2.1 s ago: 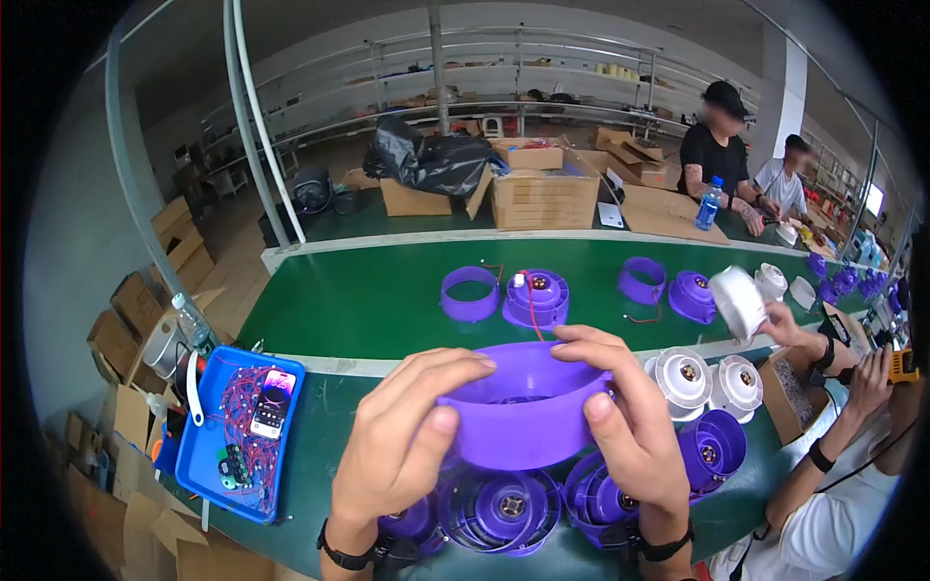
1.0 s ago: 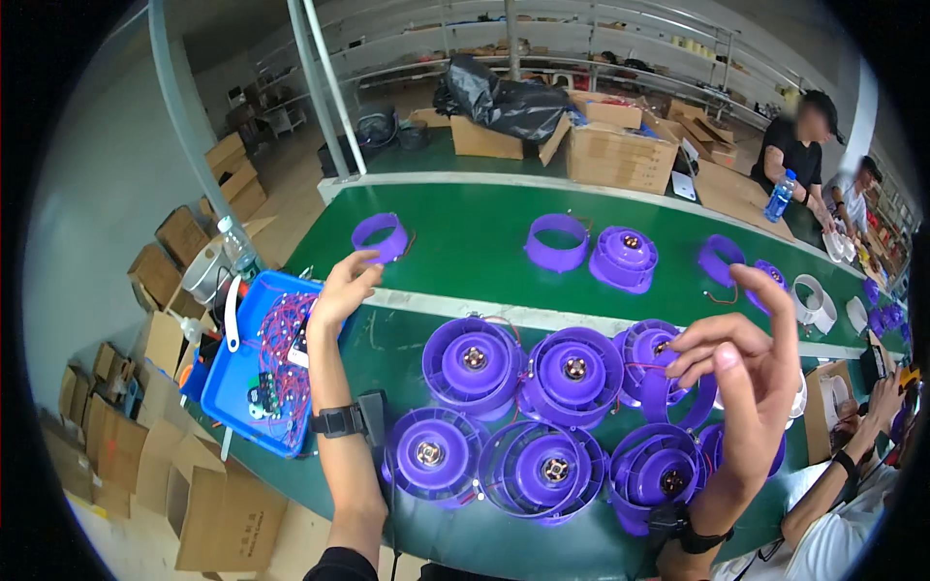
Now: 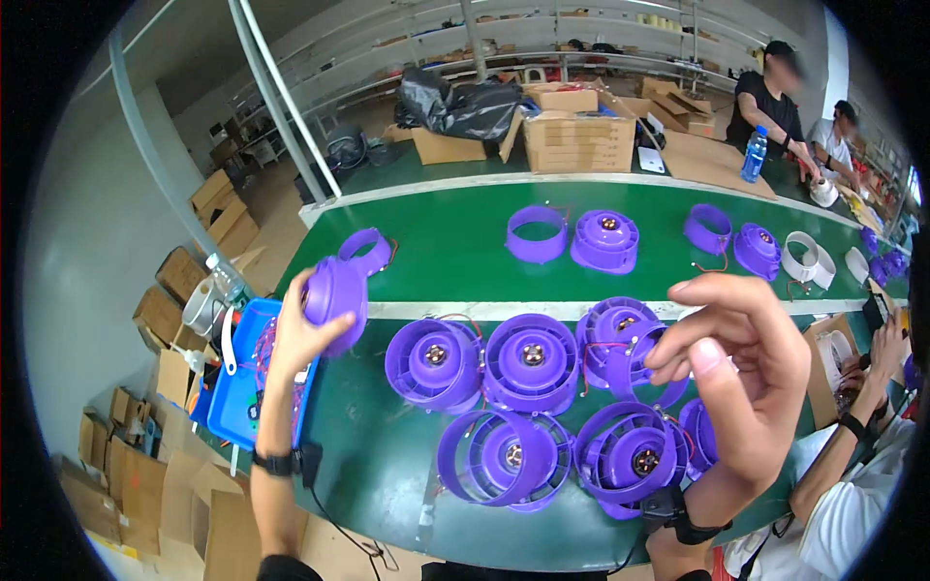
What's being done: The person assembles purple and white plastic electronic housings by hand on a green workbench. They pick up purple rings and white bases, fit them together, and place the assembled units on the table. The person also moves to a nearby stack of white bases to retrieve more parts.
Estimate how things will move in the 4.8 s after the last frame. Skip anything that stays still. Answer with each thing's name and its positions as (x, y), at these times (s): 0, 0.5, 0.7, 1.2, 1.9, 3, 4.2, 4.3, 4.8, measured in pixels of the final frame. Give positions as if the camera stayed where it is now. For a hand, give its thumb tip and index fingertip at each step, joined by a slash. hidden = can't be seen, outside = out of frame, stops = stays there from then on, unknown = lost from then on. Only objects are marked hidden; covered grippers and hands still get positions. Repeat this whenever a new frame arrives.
purple round motor base: (334, 304) (440, 245) (393, 254) stops
purple plastic ring with wire: (433, 362) (433, 362) (433, 362) (424, 360) (356, 256) (488, 281) (516, 306) (526, 304) (532, 305)
left hand: (353, 320)/(315, 270) (444, 278)/(433, 227) (411, 259)/(393, 217) (410, 329)/(424, 309) (334, 241)/(333, 219) (505, 349)/(454, 231) (304, 367)/(283, 331) (303, 362)/(288, 333) (303, 364)/(290, 344)
right hand: (699, 346)/(682, 283) (640, 344)/(636, 293) (637, 354)/(627, 307) (617, 379)/(597, 340) (602, 382)/(586, 326) (537, 347)/(581, 254) (566, 348)/(626, 267) stops

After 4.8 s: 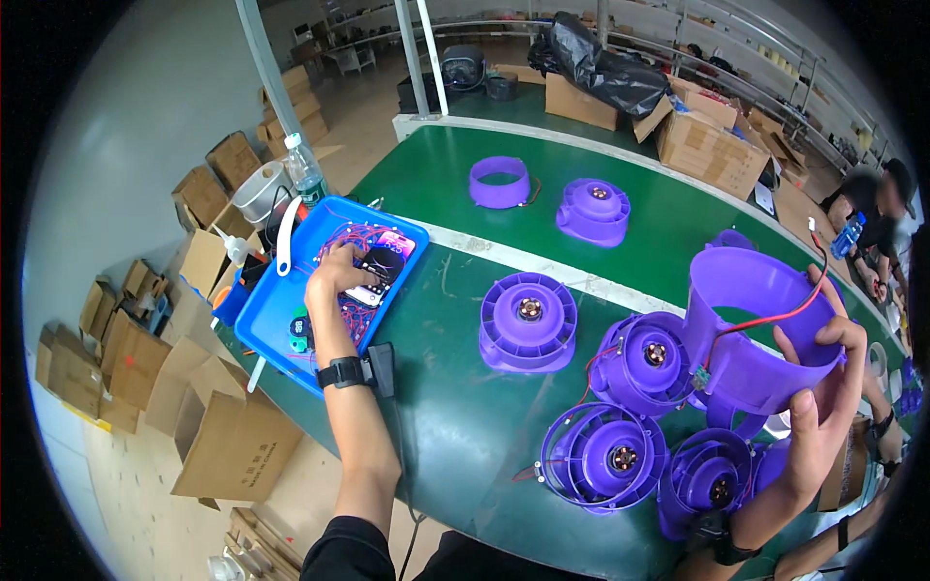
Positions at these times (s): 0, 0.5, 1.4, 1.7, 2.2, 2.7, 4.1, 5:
purple plastic ring with wire: (763, 327) (754, 330) (730, 299) (755, 295) (735, 283) (747, 290) (467, 181) (467, 181)
left hand: (371, 281)/(360, 255) (370, 255)/(358, 245) (698, 287)/(720, 223) (741, 381)/(762, 219) (766, 387)/(750, 217) (759, 364)/(750, 217) (515, 239)/(522, 224) (388, 253)/(369, 216)
right hand: (802, 385)/(824, 325) (780, 394)/(808, 340) (825, 350)/(794, 280) (850, 378)/(816, 317) (807, 388)/(819, 297) (836, 367)/(822, 295) (749, 385)/(723, 331) (739, 422)/(721, 356)

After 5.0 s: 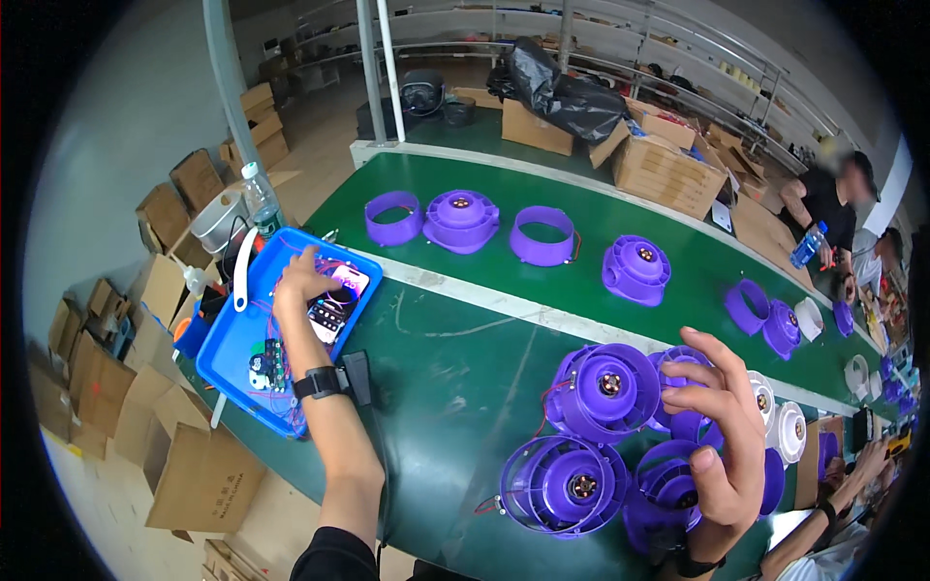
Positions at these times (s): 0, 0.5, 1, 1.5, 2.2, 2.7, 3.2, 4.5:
purple plastic ring with wire: (607, 389) (607, 389) (607, 389) (599, 383) (527, 350) (636, 276) (760, 404) (799, 391)
purple round motor base: (600, 397) (600, 397) (600, 397) (600, 397) (522, 381) (563, 384) stops
left hand: (334, 288)/(315, 250) (318, 321)/(316, 269) (530, 326)/(541, 276) (562, 364)/(576, 338) (500, 320)/(510, 302) (565, 261)/(560, 214) (646, 416)/(731, 335) (662, 303)/(660, 253)
right hand: (690, 459)/(670, 391) (679, 478)/(659, 402) (633, 491)/(626, 442) (632, 492)/(625, 444) (637, 480)/(629, 434) (684, 413)/(720, 308) (739, 464)/(783, 361) (730, 459)/(800, 370)

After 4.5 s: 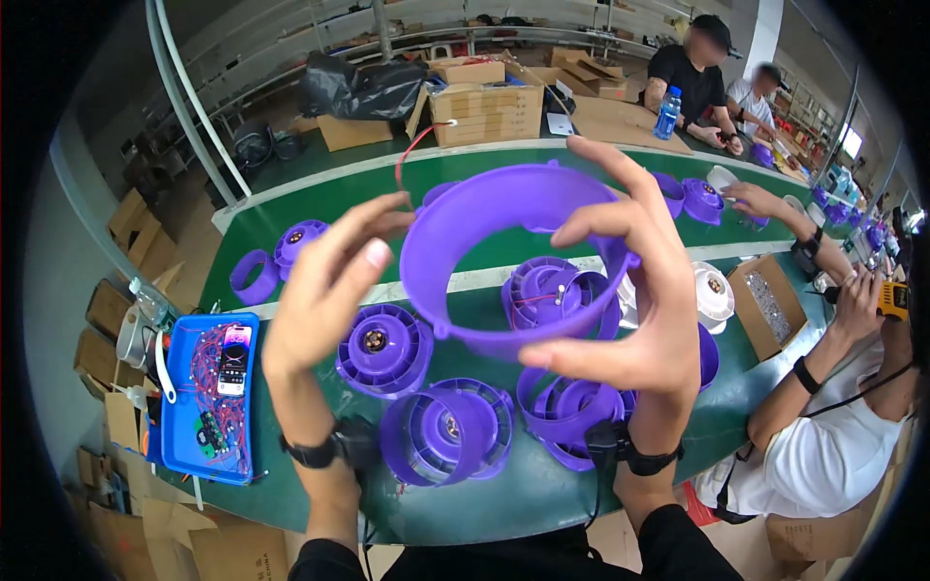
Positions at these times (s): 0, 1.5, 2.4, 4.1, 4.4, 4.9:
purple plastic ring with wire: (516, 259) (450, 213) (310, 191) (575, 260) (560, 266) (564, 252)
left hand: (388, 243)/(400, 199) (459, 334)/(420, 217) (409, 317)/(378, 176) (447, 346)/(371, 178) (415, 328)/(357, 174) unknown
right hand: (531, 357)/(565, 232) (552, 238)/(549, 170) (523, 302)/(532, 174) (470, 286)/(497, 214) (441, 291)/(488, 173) (432, 330)/(467, 181)

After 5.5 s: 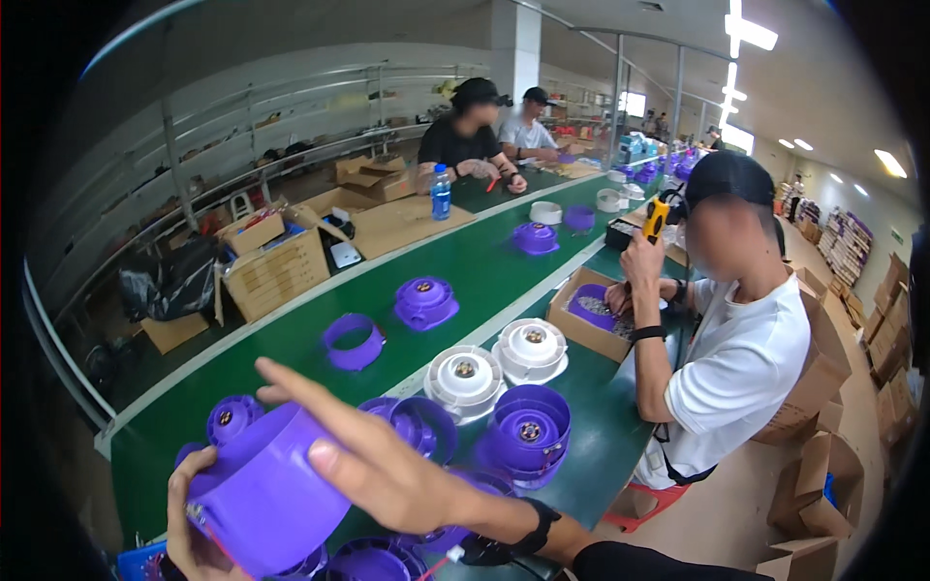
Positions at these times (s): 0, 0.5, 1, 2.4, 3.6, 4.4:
purple plastic ring with wire: (272, 487) (266, 470) (251, 471) (249, 550) (135, 491) (135, 491)
left hand: (252, 553)/(174, 449) (294, 524)/(224, 430) (295, 510)/(236, 434) outside/(189, 451) (288, 545)/(261, 481) (301, 545)/(291, 501)
right hand: (316, 452)/(280, 358) (348, 385)/(320, 333) (318, 454)/(296, 358) outside/(250, 516) (353, 518)/(308, 491) (370, 519)/(315, 502)

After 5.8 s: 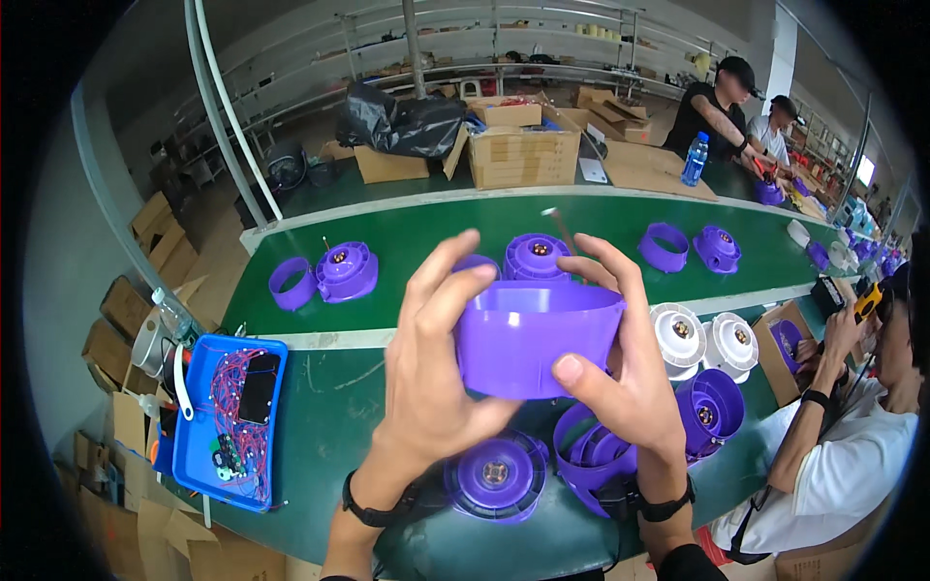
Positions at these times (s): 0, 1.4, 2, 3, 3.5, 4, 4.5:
purple plastic ring with wire: (538, 338) (540, 313) (569, 272) (546, 316) (508, 294) (519, 300) (525, 307)
left hand: (524, 355)/(479, 269) (506, 355)/(432, 232) (434, 322)/(432, 335) (493, 379)/(463, 263) (424, 285)/(435, 245) (520, 375)/(431, 228) (466, 364)/(428, 229)
right hand: (545, 370)/(585, 239) (582, 343)/(605, 227) (664, 278)/(620, 225) (657, 290)/(617, 226) (505, 386)/(582, 227) (571, 324)/(585, 239) (595, 318)/(581, 244)

